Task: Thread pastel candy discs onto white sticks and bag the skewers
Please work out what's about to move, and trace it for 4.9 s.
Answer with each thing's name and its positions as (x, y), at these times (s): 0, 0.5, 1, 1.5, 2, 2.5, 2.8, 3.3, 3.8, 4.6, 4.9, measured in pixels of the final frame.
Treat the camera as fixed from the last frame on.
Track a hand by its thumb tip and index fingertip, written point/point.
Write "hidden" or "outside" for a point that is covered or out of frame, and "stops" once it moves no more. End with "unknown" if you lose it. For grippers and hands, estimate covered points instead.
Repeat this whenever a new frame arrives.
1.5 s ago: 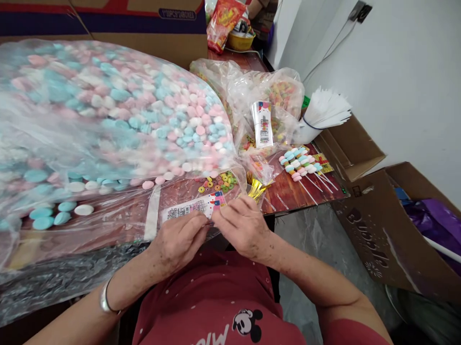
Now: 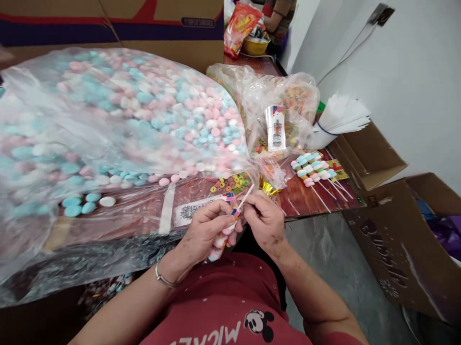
wrapped pastel candy skewer: (223, 238) (213, 238) (210, 243) (196, 261) (210, 204) (167, 291) (122, 224) hidden hidden hidden hidden
gold twist tie: (238, 211) (224, 206) (222, 208) (219, 201) (215, 192) (177, 226) (137, 262) hidden hidden hidden hidden
clear printed candy wrapper: (202, 209) (202, 209) (202, 209) (202, 209) (202, 209) (202, 209) (202, 209) (202, 209) (193, 208) (209, 204) (208, 203)
left hand: (237, 218)/(228, 223) (225, 210)/(218, 208) (227, 216)/(221, 218) (221, 257)/(226, 252) (213, 217)/(221, 216) (88, 294)/(154, 272) (130, 236)/(144, 228) unknown
right hand: (247, 204)/(236, 203) (235, 210)/(223, 214) (227, 225)/(220, 224) (225, 252)/(226, 253) (220, 196)/(215, 203) (166, 225)/(165, 234) (137, 253)/(140, 260) (219, 203)/(220, 201) (222, 202)/(217, 202) (221, 196)/(225, 205) (218, 203)/(225, 207)

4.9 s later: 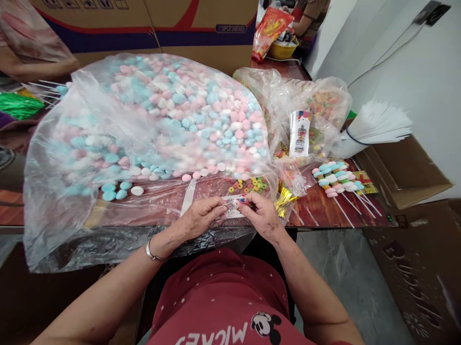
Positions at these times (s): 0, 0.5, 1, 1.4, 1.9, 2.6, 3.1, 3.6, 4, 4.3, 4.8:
clear printed candy wrapper: (232, 204) (243, 207) (234, 209) (219, 203) (212, 209) (211, 209) (211, 208) (213, 202) (223, 196) (226, 195) (231, 195)
pastel candy skewer: hidden (336, 185) (333, 187) (316, 195) (259, 202) (254, 205) (257, 203) (247, 206) (244, 208) (241, 211) (236, 207)
left hand: (226, 208)/(224, 216) (230, 216)/(225, 222) (222, 216)/(220, 217) (210, 206)/(211, 209) (209, 211)/(208, 218) (210, 213)/(206, 217) (207, 212)/(202, 216) (218, 197)/(219, 206) (225, 195)/(226, 200) (226, 197)/(227, 203) (228, 197)/(230, 205)
right hand: (238, 205)/(244, 209) (267, 209)/(274, 194) (343, 207)/(337, 208) (344, 215)/(337, 209) (298, 209)/(289, 205) (292, 209)/(284, 206) (295, 208)/(287, 205) (284, 211)/(273, 207) (272, 221)/(262, 215) (259, 227)/(252, 220) (252, 219)/(244, 216)

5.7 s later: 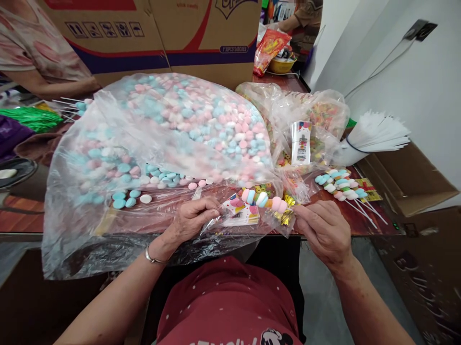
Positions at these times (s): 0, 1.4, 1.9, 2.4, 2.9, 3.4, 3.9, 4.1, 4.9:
clear printed candy wrapper: (225, 210) (223, 212) (226, 214) (223, 215) (222, 218) (221, 214) (224, 191) (226, 189) (222, 183)
pastel candy skewer: (264, 200) (258, 213) (254, 217) (253, 217) (246, 221) (242, 217) (243, 208) (243, 207) (237, 206)
left hand: (219, 212)/(219, 217) (217, 213)/(218, 217) (219, 214)/(219, 220) (221, 213)/(215, 220) (219, 212)/(215, 218) (217, 212)/(214, 215) (182, 166)/(221, 178) (199, 185)/(229, 177) (243, 192)/(240, 196)
right hand: (298, 214)/(289, 209) (291, 221)/(283, 220) (287, 225)/(279, 224) (285, 220)/(280, 226) (276, 225)/(274, 233) (270, 226)/(266, 232) (265, 228)/(260, 236) (264, 230)/(257, 234) (247, 230)/(245, 237)

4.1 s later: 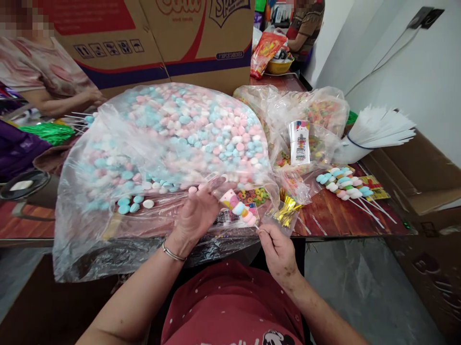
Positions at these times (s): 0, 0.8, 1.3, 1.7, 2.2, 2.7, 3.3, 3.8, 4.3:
clear printed candy wrapper: (222, 192) (218, 185) (205, 187) (210, 185) (209, 185) (213, 185) (211, 191) (212, 194) (230, 200)
pastel candy skewer: (241, 209) (234, 208) (228, 212) (228, 212) (225, 214) (224, 214) (226, 210) (225, 211) (233, 204)
left hand: (192, 189)/(224, 179) (237, 194)/(236, 198) (206, 175)/(211, 171) (225, 181)/(222, 180) (225, 182)/(221, 183) (229, 185)/(224, 187) (202, 180)/(219, 178) (221, 178)/(221, 182) (236, 198)/(238, 200)
right hand: (262, 231)/(256, 236) (245, 232)/(243, 239) (249, 236)/(242, 239) (241, 236)/(236, 241) (240, 239)/(233, 245) (231, 241)/(226, 249) (240, 237)/(234, 243) (242, 236)/(238, 245) (246, 231)/(238, 231)

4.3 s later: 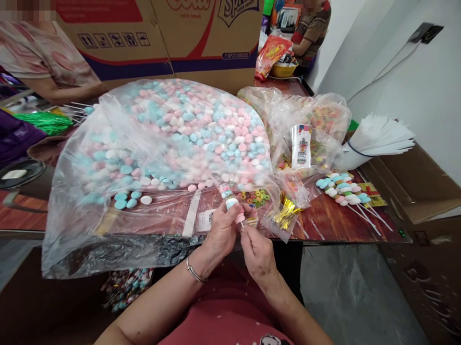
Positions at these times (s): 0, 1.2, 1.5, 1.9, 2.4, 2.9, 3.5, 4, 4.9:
clear printed candy wrapper: (230, 200) (217, 208) (224, 200) (220, 205) (219, 203) (219, 202) (219, 197) (215, 202) (213, 205)
pastel candy skewer: (233, 204) (221, 214) (228, 206) (223, 210) (224, 209) (223, 208) (222, 204) (218, 207) (218, 211)
left hand: (238, 198)/(238, 201) (212, 176)/(214, 174) (239, 200)/(236, 200) (217, 182)/(220, 182) (225, 188)/(225, 194) (229, 188)/(222, 193) (232, 191)/(227, 199) (215, 181)/(219, 182) (219, 181)/(213, 195)
right hand: (245, 232)/(237, 232) (237, 237)/(234, 247) (236, 229)/(234, 241) (234, 232)/(231, 243) (238, 229)/(233, 225) (236, 231)/(232, 231) (231, 227)/(226, 228) (230, 228)/(227, 235) (228, 233)/(224, 242)

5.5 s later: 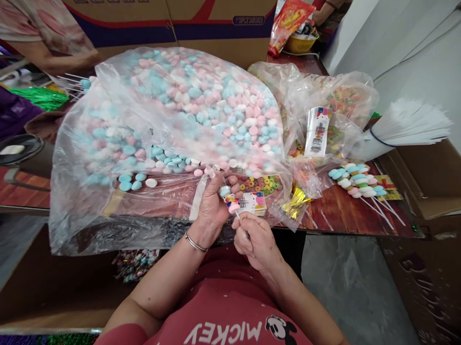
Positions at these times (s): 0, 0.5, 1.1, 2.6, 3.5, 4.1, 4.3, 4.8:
clear printed candy wrapper: (225, 192) (222, 192) (223, 192) (221, 187) (220, 234) (226, 234) (228, 233) (232, 233)
pastel candy skewer: (228, 197) (226, 200) (226, 198) (222, 188) (220, 234) (226, 234) (228, 233) (232, 233)
left hand: (225, 166)/(227, 177) (225, 170)/(225, 179) (233, 175)/(229, 185) (246, 194)/(253, 186) (245, 222)/(232, 236) (254, 237)/(248, 238) (247, 222)/(243, 226) (245, 220)/(239, 225)
right hand: (238, 221)/(235, 228) (236, 226)/(231, 231) (237, 219)/(233, 226) (245, 209)/(239, 201) (257, 216)/(243, 208) (257, 230)/(255, 237) (299, 207)/(289, 199) (306, 202)/(303, 207)

